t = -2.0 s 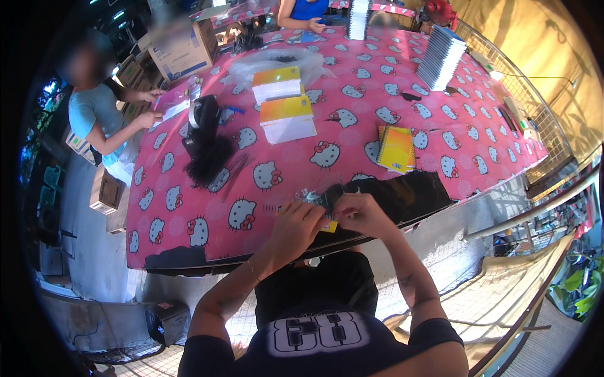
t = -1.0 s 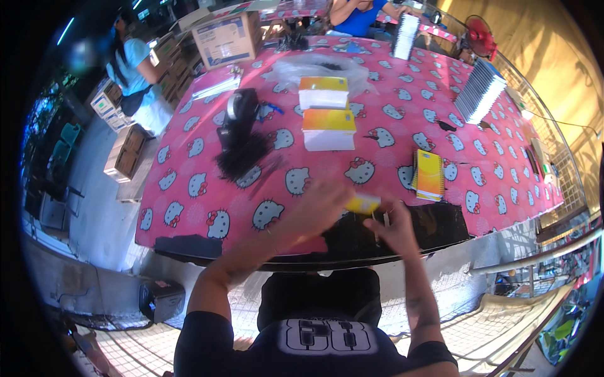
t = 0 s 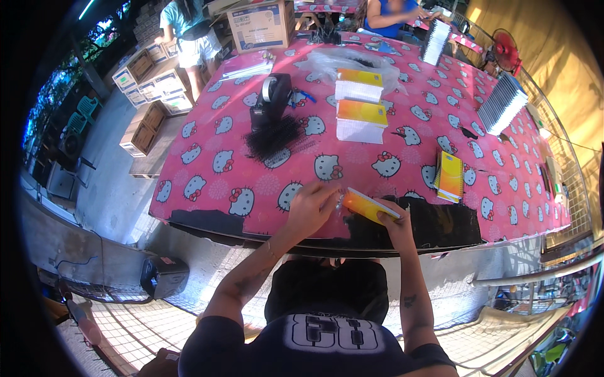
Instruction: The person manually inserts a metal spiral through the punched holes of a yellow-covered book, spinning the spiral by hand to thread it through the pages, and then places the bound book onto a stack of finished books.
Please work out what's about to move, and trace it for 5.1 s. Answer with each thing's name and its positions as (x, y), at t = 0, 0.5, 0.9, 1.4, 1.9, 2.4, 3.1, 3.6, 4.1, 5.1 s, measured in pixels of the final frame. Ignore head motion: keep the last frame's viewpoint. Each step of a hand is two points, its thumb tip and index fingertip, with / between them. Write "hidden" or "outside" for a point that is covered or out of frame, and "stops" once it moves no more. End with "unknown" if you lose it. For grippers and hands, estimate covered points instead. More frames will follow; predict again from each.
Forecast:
yellow notebook: (371, 207) (366, 216) (360, 224) (367, 230) (376, 224) (377, 221) (365, 219) (364, 218) (380, 226) (457, 173)
black metal spiral coil: (319, 189) (332, 197) (335, 207) (343, 210) (353, 197) (351, 198) (343, 202) (356, 204) (375, 217) hidden
left hand: (335, 198)/(337, 187) (339, 202)/(343, 191) (339, 214)/(344, 203) (352, 233)/(354, 200) (362, 237)/(356, 197) (371, 239)/(366, 200) (370, 251)/(371, 217) (378, 250)/(380, 215) (378, 224)/(381, 218) (354, 130)/(363, 122)
right hand: (378, 213)/(375, 203) (374, 221)/(371, 211) (370, 228)/(365, 218) (378, 235)/(374, 223) (380, 228)/(379, 215) (380, 229)/(377, 214) (370, 229)/(366, 216) (367, 232)/(365, 217) (393, 231)/(390, 223) (440, 190)/(455, 166)

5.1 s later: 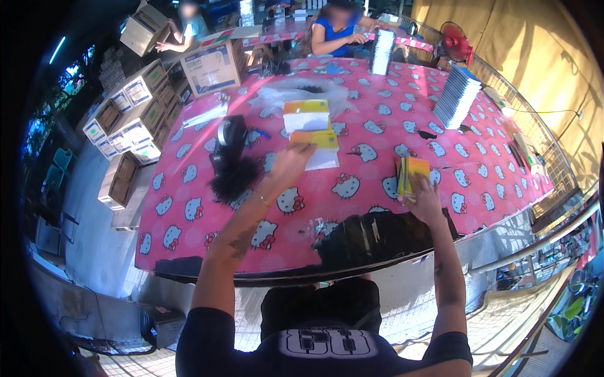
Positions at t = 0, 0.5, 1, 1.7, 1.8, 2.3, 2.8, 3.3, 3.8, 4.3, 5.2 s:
yellow notebook: (313, 139) (338, 236) (340, 235) (339, 235) (338, 236) (339, 238) (334, 240) (340, 243) (341, 244) (326, 246) (334, 246)
black metal spiral coil: hidden hidden hidden (295, 225) (296, 225) (300, 223) (309, 221) (313, 225) (315, 227) (311, 236) (318, 240)
left hand: (306, 159)/(312, 150) (264, 182)/(261, 179) (273, 191)/(266, 188) (301, 231)/(302, 221) (301, 231)/(302, 222) (305, 226)/(308, 217) (315, 228)/(316, 209) (329, 265)/(317, 231) (333, 271)/(323, 241) (336, 283)/(329, 252) (335, 251)/(336, 233)
right hand: (403, 197)/(413, 171) (351, 239)/(355, 229) (345, 240)/(343, 231) (344, 240)/(340, 231) (344, 240)/(340, 231) (344, 240)/(340, 232) (342, 243)/(338, 234) (342, 243)/(339, 232) (338, 247)/(336, 235) (333, 253)/(328, 242) (334, 252)/(331, 247)

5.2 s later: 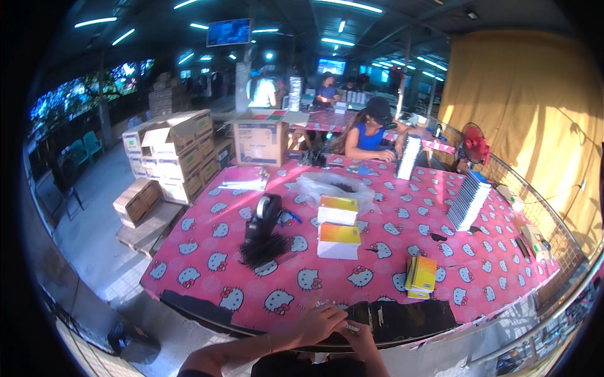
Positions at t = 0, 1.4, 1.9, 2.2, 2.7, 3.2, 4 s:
yellow notebook: (342, 325) (334, 325) (340, 329) (339, 332) (424, 272) stops
yellow notebook: (340, 234) (340, 234) (340, 234) (340, 234) (338, 234) (343, 315) (332, 311)
black metal spiral coil: (330, 316) (327, 317) (338, 323) (341, 323) (437, 274) (431, 271) hidden
left hand: (343, 328)/(346, 313) (348, 328)/(348, 320) (345, 331)/(347, 324) (340, 330)/(342, 323) (339, 245)/(342, 236) (331, 308)/(342, 297) (279, 262)/(280, 258)
right hand: (340, 331)/(338, 326) (349, 334)/(350, 326) (358, 330)/(355, 324) (353, 326)/(357, 323) (428, 273)/(439, 261) (347, 316)/(357, 302) (345, 320)/(346, 309)

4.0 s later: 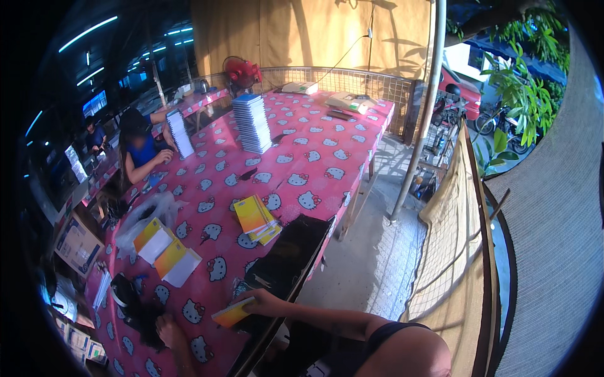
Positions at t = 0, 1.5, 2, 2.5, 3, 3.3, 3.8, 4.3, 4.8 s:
yellow notebook: (233, 312) (241, 311) (243, 319) (240, 314) (250, 311) (246, 315) (244, 315) (250, 311) (248, 311)
black metal spiral coil: hidden (211, 326) (218, 325) (216, 316) (231, 313) (233, 314) (233, 314) (236, 314) (239, 316)
left hand: (170, 320)/(168, 317) (214, 321)/(210, 317) (226, 330)/(220, 322) (253, 331)/(219, 320) (268, 323)/(235, 308) (273, 325)/(243, 310) (280, 323)/(252, 304) (256, 309)/(251, 302) (259, 308)/(253, 305)
right hand: (245, 310)/(235, 302) (250, 307)/(242, 304) (250, 314)/(242, 312) (246, 311)/(236, 306) (260, 311)/(247, 306) (259, 315)/(244, 308) (258, 314)/(244, 307) (261, 309)/(250, 302) (268, 298)/(264, 298)

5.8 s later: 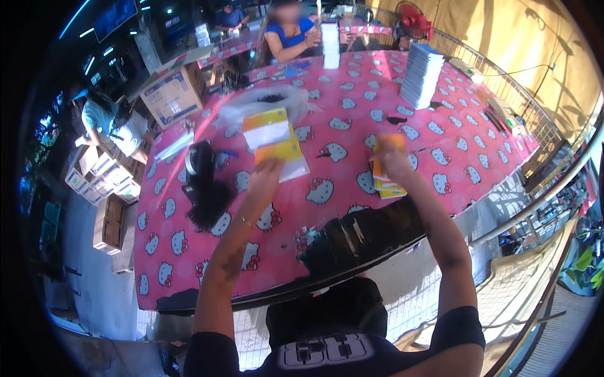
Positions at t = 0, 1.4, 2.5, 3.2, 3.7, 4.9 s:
yellow notebook: (277, 153) (327, 241) (325, 243) (336, 253) (331, 248) (337, 250)
black metal spiral coil: hidden (222, 201) (291, 234) (308, 241) (316, 242) (318, 247)
left hand: (276, 173)/(282, 162) (231, 207)/(226, 197) (298, 239)/(301, 228) (332, 278)/(318, 245) (338, 277)/(325, 244) (343, 250)/(344, 240)
right hand: (381, 165)/(374, 154) (335, 244)/(331, 235) (333, 245)/(329, 237) (345, 254)/(340, 243) (340, 252)/(335, 239) (342, 253)/(338, 243)

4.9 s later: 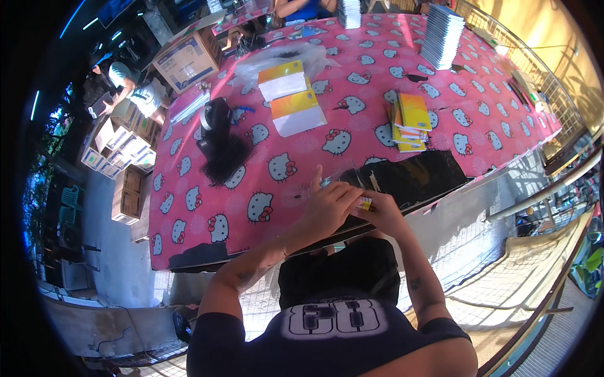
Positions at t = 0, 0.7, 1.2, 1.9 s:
yellow notebook: (351, 201) (353, 196) (421, 115) (398, 112)
yellow notebook: (293, 104) (293, 104) (304, 100) (342, 198)
left hand: (358, 202)/(359, 190) (354, 201)/(353, 190) (304, 120)/(307, 109) (244, 164)/(235, 156)
right hand: (357, 206)/(353, 195) (371, 188)/(375, 180) (427, 114)/(435, 100) (353, 201)/(353, 188)

